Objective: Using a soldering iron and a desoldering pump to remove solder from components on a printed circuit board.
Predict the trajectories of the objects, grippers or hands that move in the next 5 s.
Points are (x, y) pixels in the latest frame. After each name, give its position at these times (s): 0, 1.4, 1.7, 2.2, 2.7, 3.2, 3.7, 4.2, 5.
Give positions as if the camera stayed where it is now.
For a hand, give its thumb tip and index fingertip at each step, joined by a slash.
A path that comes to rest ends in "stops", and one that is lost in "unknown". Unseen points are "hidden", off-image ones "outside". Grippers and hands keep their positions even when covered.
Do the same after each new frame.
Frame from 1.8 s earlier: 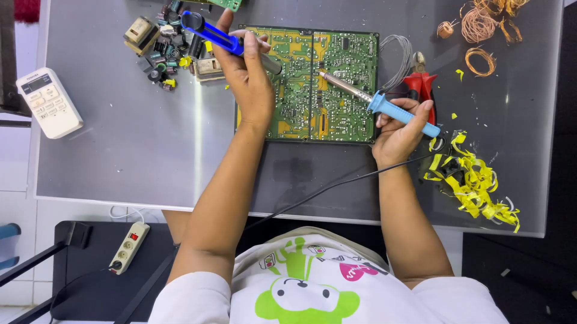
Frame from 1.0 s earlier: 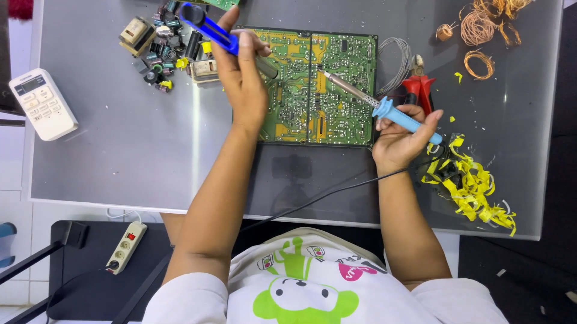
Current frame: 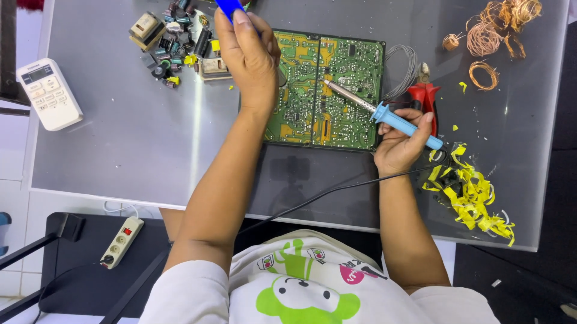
blue and silver desoldering pump: (245, 27) (210, 75) (224, 63) (233, 44) (280, 47) (236, 55) (240, 59) (247, 42) (254, 43)
left hand: (242, 15)/(250, 23) (156, 74)/(217, 61) (188, 45)/(227, 47) (220, 33)/(236, 27) (294, 47)/(290, 23) (228, 33)/(239, 45) (218, 33)/(230, 33) (228, 23)/(243, 29) (263, 34)/(264, 25)

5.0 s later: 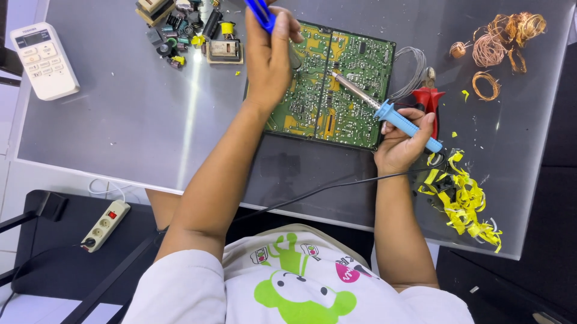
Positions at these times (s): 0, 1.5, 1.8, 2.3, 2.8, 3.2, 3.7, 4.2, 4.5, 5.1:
blue and silver desoldering pump: (272, 27) (267, 18) (294, 26) (233, 48) (239, 25) (261, 15) (297, 25) (225, 47) (229, 36) (252, 14)
left hand: (282, 18)/(284, 9) (262, 6)/outside (306, 24)/outside (178, 40)/(242, 40) (228, 13)/outside (252, 6)/outside (309, 21)/(314, 5) (161, 37)/(224, 39) (198, 15)/(225, 4) outside/(252, 3)

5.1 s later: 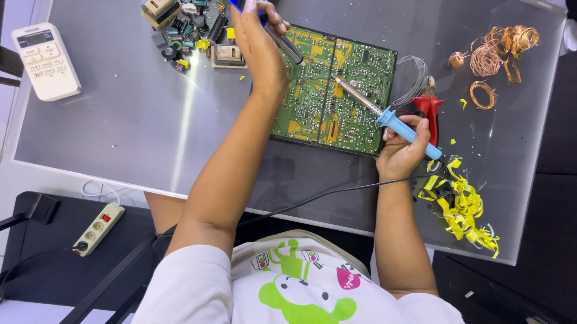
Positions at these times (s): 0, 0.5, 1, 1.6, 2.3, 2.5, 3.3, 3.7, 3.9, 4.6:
blue and silver desoldering pump: (263, 22) (305, 21) (278, 32) (229, 64) (261, 104) (267, 106) (301, 88) (255, 87) (258, 78) (294, 78)
soldering iron with light blue handle: (386, 117) (385, 117) (386, 112) (444, 75) (389, 91) (387, 92) stops
left hand: (252, 5)/(263, 11) (321, 17)/(322, 16) (295, 33)/(288, 6) (228, 59)/(221, 39) (264, 103)/(256, 76) (273, 106)/(263, 78) (316, 94)/(318, 66) (231, 68)/(273, 76) (250, 66)/(254, 41) (289, 69)/(300, 45)
right hand: (426, 123)/(403, 122) (413, 121)/(402, 120) (401, 123)/(404, 116) (495, 74)/(449, 73) (433, 90)/(407, 87) (432, 90)/(405, 87) stops

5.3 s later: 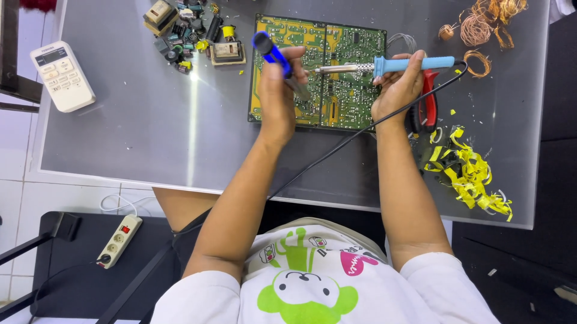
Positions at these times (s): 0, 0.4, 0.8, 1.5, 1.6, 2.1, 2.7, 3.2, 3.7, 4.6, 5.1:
blue and silver desoldering pump: (283, 67) (241, 68) (265, 62) (288, 52) (291, 52) (339, 60) (230, 68) (276, 59) (295, 53) (250, 64) (258, 65)
left hand: (276, 66)/(302, 53) (222, 55)/(242, 41) (253, 53)/(269, 38) (285, 44)/(301, 31) (288, 43)/(306, 32) (346, 72)/(343, 33) (209, 49)/(227, 32) (266, 48)/(272, 27) (296, 48)/(304, 27) (215, 40)/(260, 62) (246, 56)/(257, 37)

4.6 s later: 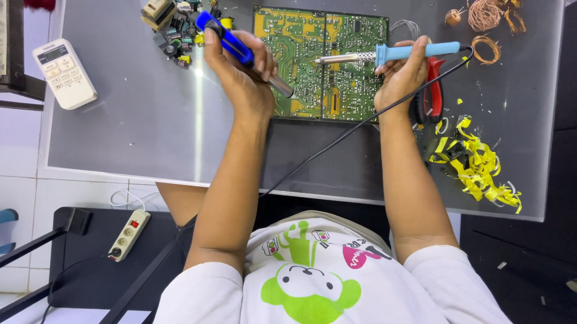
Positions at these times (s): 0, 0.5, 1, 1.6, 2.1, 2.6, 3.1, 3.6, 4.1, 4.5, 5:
blue and silver desoldering pump: (246, 58) (256, 58) (287, 56) (316, 53) (229, 59) (210, 52) (231, 50) (300, 53) (196, 63) (185, 58) (199, 64)
left hand: (210, 34)/(257, 55) (244, 49)/(254, 30) (286, 50)/(291, 28) (331, 58)/(330, 34) (191, 38)/(240, 60) (195, 43)/(191, 17) (220, 41)/(224, 16) (303, 65)/(296, 30) (143, 62)/(210, 72) (172, 50)/(188, 43) (187, 57)/(208, 55)

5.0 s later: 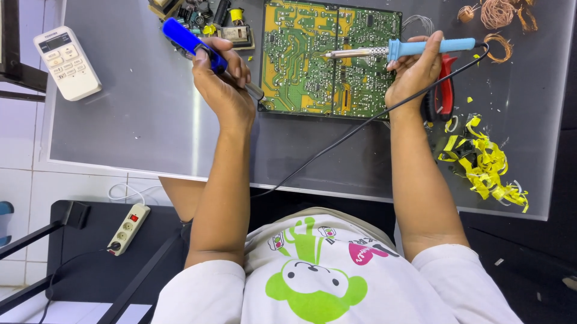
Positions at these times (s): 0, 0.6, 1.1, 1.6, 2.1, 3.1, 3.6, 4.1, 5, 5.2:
blue and silver desoldering pump: (215, 59) (244, 74) (209, 71) (213, 43) (234, 36) (208, 60) (198, 50) (231, 42) (225, 51) (204, 59)
left hand: (203, 52)/(225, 50) (258, 78)/(259, 58) (147, 83)/(224, 81) (200, 33)/(216, 29) (221, 27)/(244, 25) (144, 65)/(221, 66) (181, 40)/(197, 33) (217, 36)/(241, 25) (178, 55)/(239, 45) (145, 46)/(215, 70)

